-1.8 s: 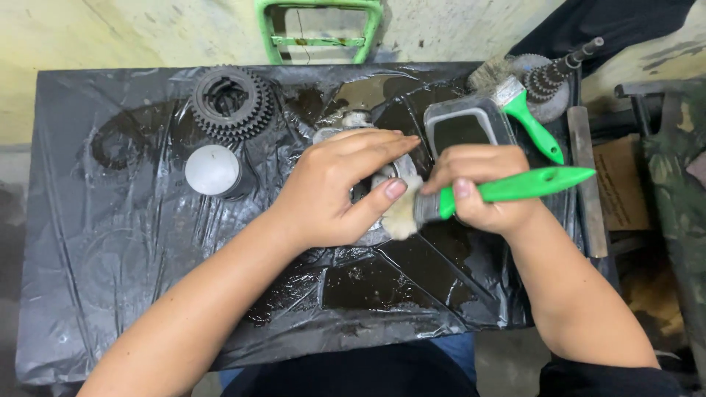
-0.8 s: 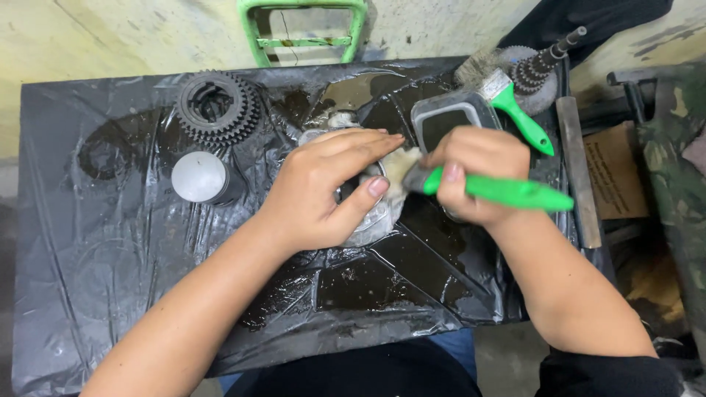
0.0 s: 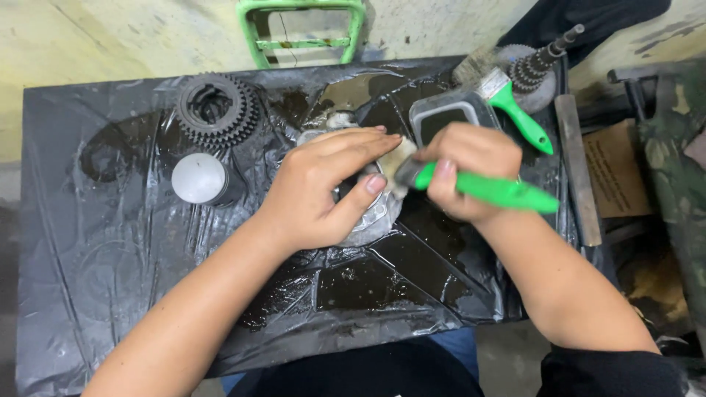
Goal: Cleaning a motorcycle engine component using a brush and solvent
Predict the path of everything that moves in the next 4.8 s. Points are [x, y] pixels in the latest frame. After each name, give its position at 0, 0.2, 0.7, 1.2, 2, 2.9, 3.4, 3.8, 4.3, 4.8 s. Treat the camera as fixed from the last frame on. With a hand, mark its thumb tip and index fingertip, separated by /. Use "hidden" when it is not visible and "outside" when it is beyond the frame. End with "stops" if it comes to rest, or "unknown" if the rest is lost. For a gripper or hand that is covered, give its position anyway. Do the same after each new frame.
green-handled brush with pale bristles: [468, 183] [463, 206] [472, 175] [462, 211] [444, 252] [458, 224] [455, 219] [457, 218] [495, 168] [487, 162]
left hand: [381, 180]/[395, 144] [381, 178]/[395, 143] [383, 179]/[397, 143] [382, 179]/[396, 143] [380, 180]/[396, 143] [381, 182]/[395, 144] [382, 180]/[396, 144] [383, 180]/[397, 144] [340, 191]/[383, 115] [334, 194]/[377, 108]
right hand: [440, 158]/[417, 165] [429, 190]/[406, 204] [443, 150]/[426, 162] [431, 180]/[411, 191] [412, 225]/[393, 225] [427, 197]/[406, 200] [424, 187]/[405, 182] [427, 186]/[409, 184] [506, 138]/[446, 165] [485, 131]/[438, 159]

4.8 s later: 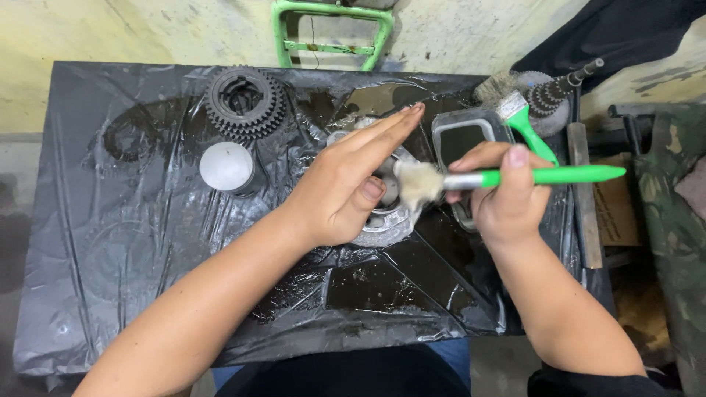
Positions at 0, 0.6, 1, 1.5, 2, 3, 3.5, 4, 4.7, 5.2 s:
green-handled brush with pale bristles: [510, 178] [513, 186] [515, 181] [499, 192] [498, 214] [496, 205] [495, 226] [489, 210] [495, 194] [495, 195]
left hand: [375, 192]/[415, 116] [380, 192]/[418, 120] [381, 192]/[419, 120] [386, 193]/[420, 120] [390, 189]/[419, 122] [398, 186]/[419, 124] stops
right hand: [512, 148]/[461, 171] [499, 154]/[456, 166] [497, 154]/[455, 170] [474, 163]/[443, 173] [463, 198]/[440, 206] [466, 178]/[447, 186] [451, 208]/[436, 222] [461, 181]/[443, 191] [463, 174]/[453, 190] [467, 165]/[457, 184]

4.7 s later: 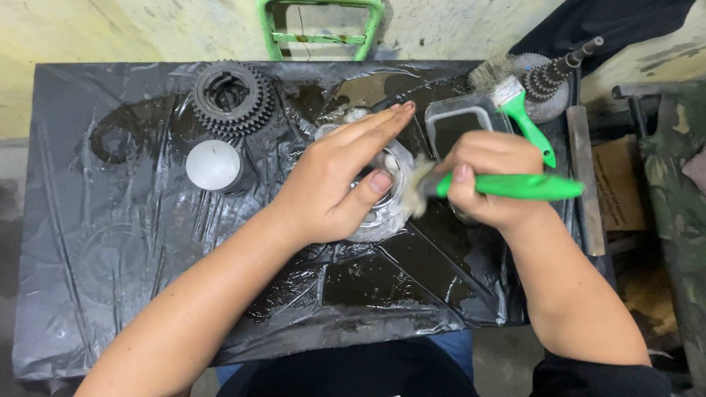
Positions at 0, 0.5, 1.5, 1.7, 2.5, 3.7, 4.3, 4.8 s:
green-handled brush with pale bristles: [490, 185] [490, 186] [487, 222] [496, 191] [497, 185] [521, 161] [518, 115] [514, 114]
right hand: [455, 165]/[447, 182] [459, 155]/[451, 175] [446, 207]/[422, 213] [457, 167]/[435, 177] [460, 162]/[440, 173] [486, 141]/[459, 166] [509, 103]/[528, 135] [504, 103]/[523, 135]

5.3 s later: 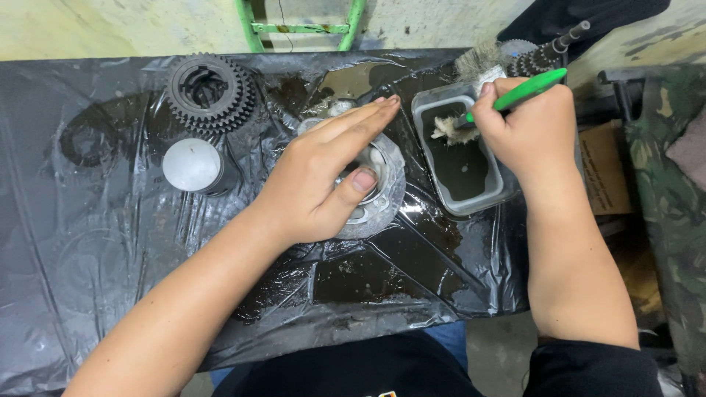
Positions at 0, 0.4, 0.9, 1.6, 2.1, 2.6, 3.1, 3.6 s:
green-handled brush with pale bristles: [501, 103] [507, 104] [552, 84] [562, 80] [562, 82] [554, 93] [471, 216] [475, 189]
right hand: [491, 91]/[509, 124] [497, 91]/[517, 125] [532, 67]/[497, 105] [556, 60]/[526, 98] [557, 58]/[532, 96] [553, 64]/[517, 104] [431, 203]/[409, 213] [447, 154]/[442, 174]

